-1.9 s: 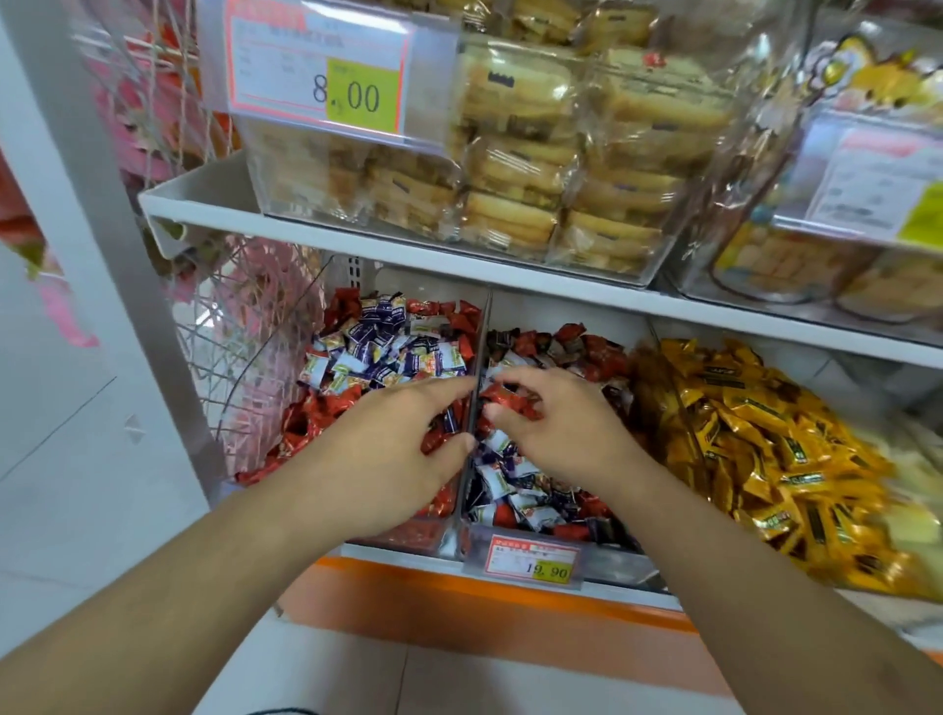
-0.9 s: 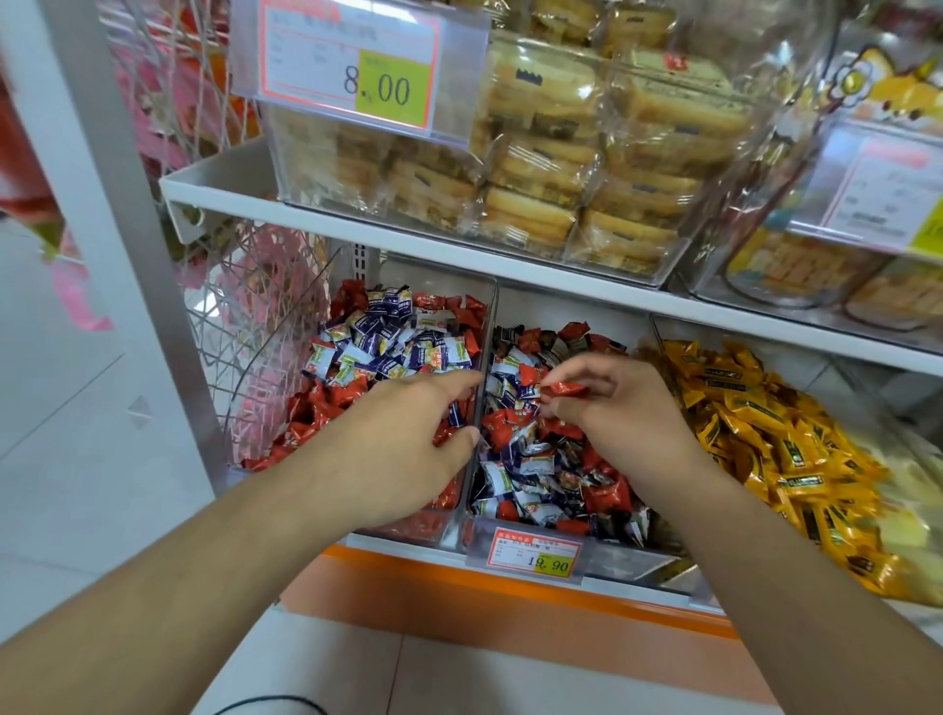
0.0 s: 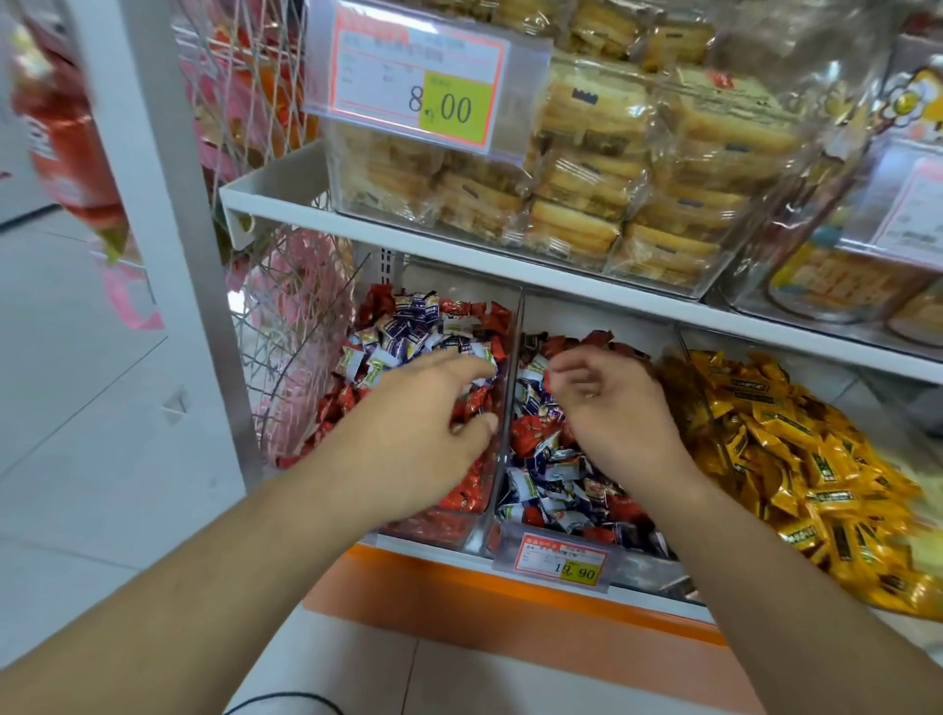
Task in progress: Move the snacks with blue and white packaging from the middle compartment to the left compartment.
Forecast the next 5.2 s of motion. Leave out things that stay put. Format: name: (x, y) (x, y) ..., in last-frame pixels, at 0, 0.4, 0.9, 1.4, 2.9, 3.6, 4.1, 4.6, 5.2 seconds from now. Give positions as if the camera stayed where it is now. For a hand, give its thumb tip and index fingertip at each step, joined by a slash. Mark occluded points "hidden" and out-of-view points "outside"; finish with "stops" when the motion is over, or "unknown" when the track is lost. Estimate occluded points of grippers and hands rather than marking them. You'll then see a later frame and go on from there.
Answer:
red wrapped candy: (530, 432) (536, 432) (558, 382) (521, 372) (536, 415) hidden hidden hidden hidden
red wrapped candy: hidden hidden hidden (410, 345) (478, 365) hidden hidden hidden hidden
red wrapped candy: hidden hidden hidden hidden hidden (617, 350) (600, 351) (564, 356) (565, 364)
left hand: (495, 408)/(498, 353) (521, 435)/(520, 364) (522, 420)/(518, 362) (408, 352)/(413, 324) (482, 372)/(481, 367) (513, 417)/(520, 354) stops
right hand: (554, 379)/(544, 369) (525, 448)/(521, 421) (556, 387)/(564, 381) (498, 373)/(498, 361) (525, 388)/(527, 373) (613, 364)/(608, 318) (597, 354)/(585, 349) (568, 367)/(559, 350) (561, 366)/(552, 340)

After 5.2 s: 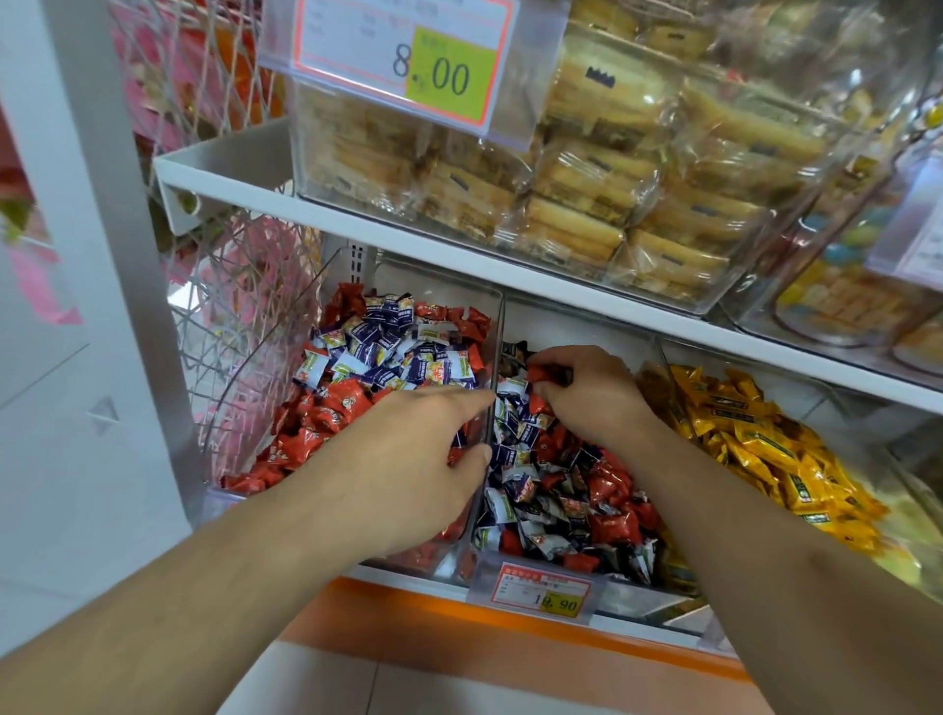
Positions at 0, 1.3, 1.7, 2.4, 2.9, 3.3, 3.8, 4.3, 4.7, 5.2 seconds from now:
red wrapped candy: (545, 376) (562, 417) (589, 409) hidden hidden hidden hidden hidden hidden hidden
red wrapped candy: hidden hidden (557, 437) (556, 434) (569, 378) hidden hidden hidden hidden hidden
red wrapped candy: hidden hidden hidden hidden (551, 449) (551, 449) (550, 451) (508, 400) hidden hidden
left hand: (494, 432)/(503, 360) (502, 444)/(510, 370) (504, 443)/(512, 374) (492, 430)/(511, 358) (458, 395)/(476, 350) (476, 402)/(495, 347) (514, 440)/(518, 371) (515, 423)/(521, 382) (508, 439)/(514, 373) (517, 455)/(524, 397)
right hand: (541, 378)/(532, 350) (559, 437)/(549, 405) (586, 416)/(575, 406) (551, 440)/(543, 402) (567, 385)/(570, 365) (573, 398)/(558, 393) (548, 454)/(546, 437) (534, 397)/(531, 385) (562, 488)/(545, 469) (563, 472)/(554, 470)

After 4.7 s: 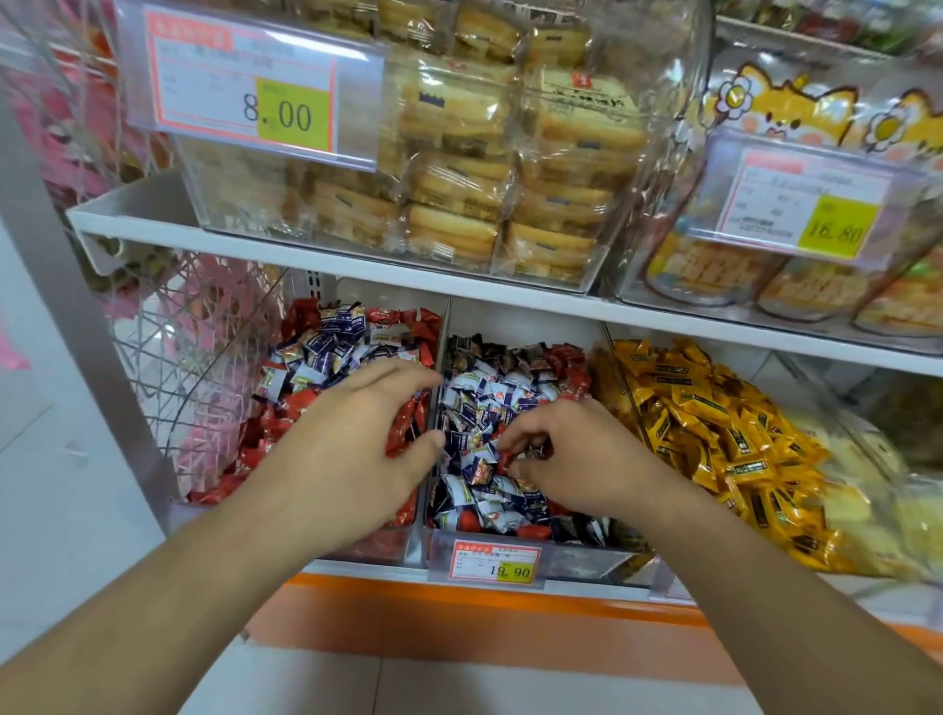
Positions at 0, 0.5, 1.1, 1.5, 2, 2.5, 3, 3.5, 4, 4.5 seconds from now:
red wrapped candy: (508, 458) (506, 462) (389, 402) hidden hidden hidden hidden hidden hidden hidden
red wrapped candy: hidden hidden hidden hidden hidden (511, 487) (367, 409) hidden hidden hidden
red wrapped candy: (469, 520) (469, 520) (469, 520) (469, 520) (469, 520) (469, 520) (469, 520) (471, 521) (466, 417) hidden
left hand: (442, 425)/(445, 364) (454, 439)/(459, 386) (405, 407)/(406, 360) (458, 445)/(466, 393) (455, 448)/(464, 400) (455, 441)/(464, 400) (400, 410)/(400, 364) (442, 438)/(454, 389) (474, 436)/(468, 391) (442, 435)/(447, 381)
right hand: (512, 466)/(495, 451) (515, 452)/(506, 452) (489, 418)/(474, 417) (488, 519)/(466, 473) (517, 472)/(495, 447) (520, 469)/(518, 474) (486, 454)/(468, 450) (479, 515)/(459, 513) (487, 407)/(482, 411) (446, 523)/(432, 505)

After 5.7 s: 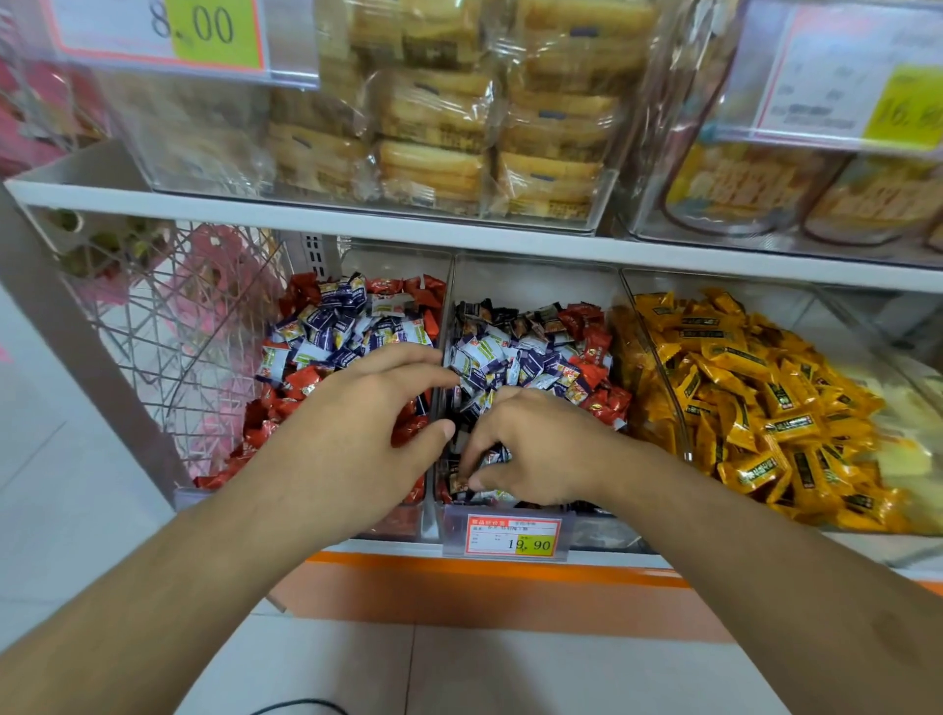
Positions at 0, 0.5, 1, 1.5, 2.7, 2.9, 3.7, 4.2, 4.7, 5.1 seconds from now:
red wrapped candy: hidden hidden hidden hidden (591, 405) (439, 330) hidden hidden hidden hidden
red wrapped candy: hidden hidden hidden hidden hidden hidden (613, 399) (594, 373) (418, 310) hidden
left hand: (451, 423)/(466, 373) (449, 422)/(465, 375) (448, 423)/(465, 380) (473, 400)/(470, 356) (577, 405)/(584, 394) (433, 338)/(433, 324) (615, 420)/(620, 346) (607, 383)/(620, 373) (459, 308)/(429, 300) (488, 342)/(474, 297)
right hand: (464, 483)/(453, 471) (439, 481)/(439, 477) (446, 480)/(459, 483) (465, 363)/(466, 368) (652, 422)/(629, 397) (633, 410)/(611, 394) (661, 397)/(646, 366) (661, 397)/(649, 374) (653, 397)/(636, 376) (649, 401)/(633, 371)

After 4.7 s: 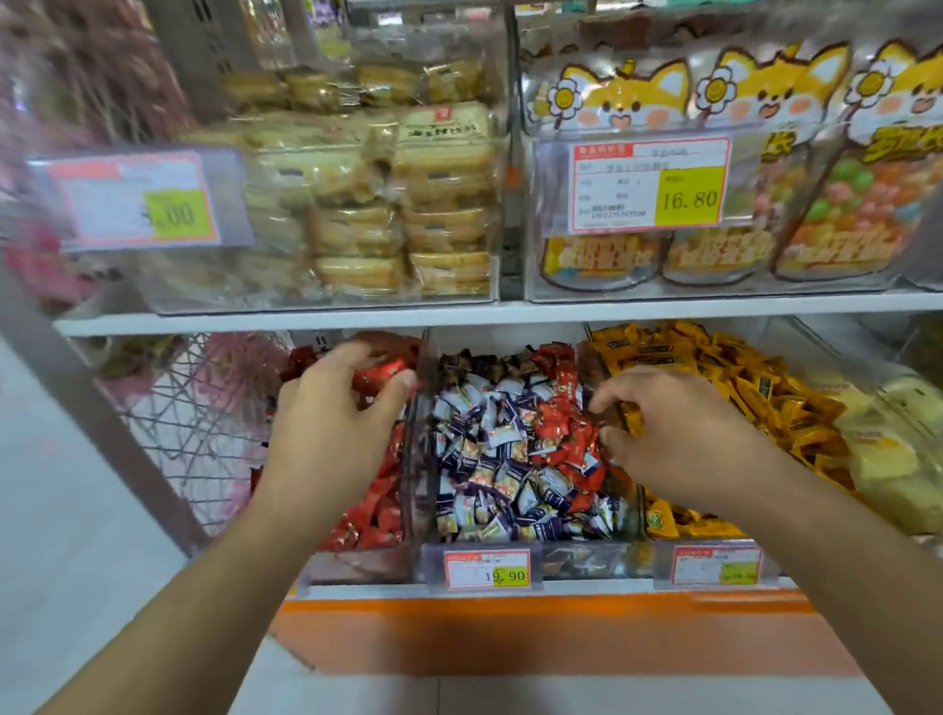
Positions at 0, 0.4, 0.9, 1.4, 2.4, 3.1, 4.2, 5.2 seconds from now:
red wrapped candy: hidden hidden (585, 437) (561, 410) hidden hidden hidden hidden
left hand: (412, 370)/(391, 365) (443, 396)/(432, 357) (604, 457)/(596, 405) (574, 419)/(583, 398) (490, 424)/(498, 374) (559, 453)/(582, 432) (428, 421)/(431, 385) (372, 396)/(350, 355)
right hand: (605, 428)/(589, 410) (602, 432)/(586, 406) (610, 430)/(597, 395) (609, 427)/(600, 389) (602, 428)/(587, 401) (611, 421)/(595, 403) (565, 506)/(585, 474) (604, 406)/(586, 387)

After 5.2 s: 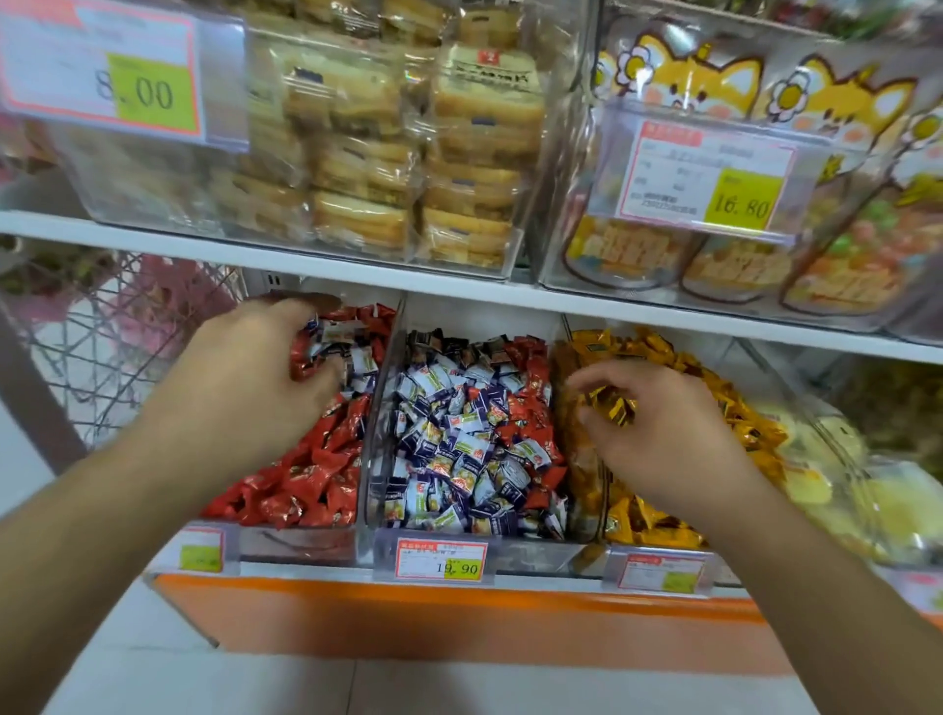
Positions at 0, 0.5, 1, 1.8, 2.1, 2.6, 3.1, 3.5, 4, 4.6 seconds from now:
red wrapped candy: hidden (544, 419) (551, 432) (313, 338) hidden hidden hidden hidden hidden hidden
red wrapped candy: hidden hidden hidden hidden hidden (538, 400) (535, 400) (426, 362) hidden hidden
left hand: (343, 361)/(321, 312) (561, 436)/(557, 393) (542, 443)/(557, 428) (347, 351)/(333, 334) (405, 387)/(415, 340) (531, 422)/(557, 378) (536, 414)/(548, 392) (464, 376)/(443, 341) (418, 424)/(409, 338) (409, 433)/(404, 349)
right hand: (583, 406)/(567, 385) (585, 418)/(580, 394) (591, 418)/(586, 395) (542, 422)/(532, 399) (573, 423)/(562, 392) (580, 422)/(575, 391) (583, 423)/(576, 391) (579, 424)/(571, 403) (488, 414)/(480, 357) (433, 479)/(397, 448)

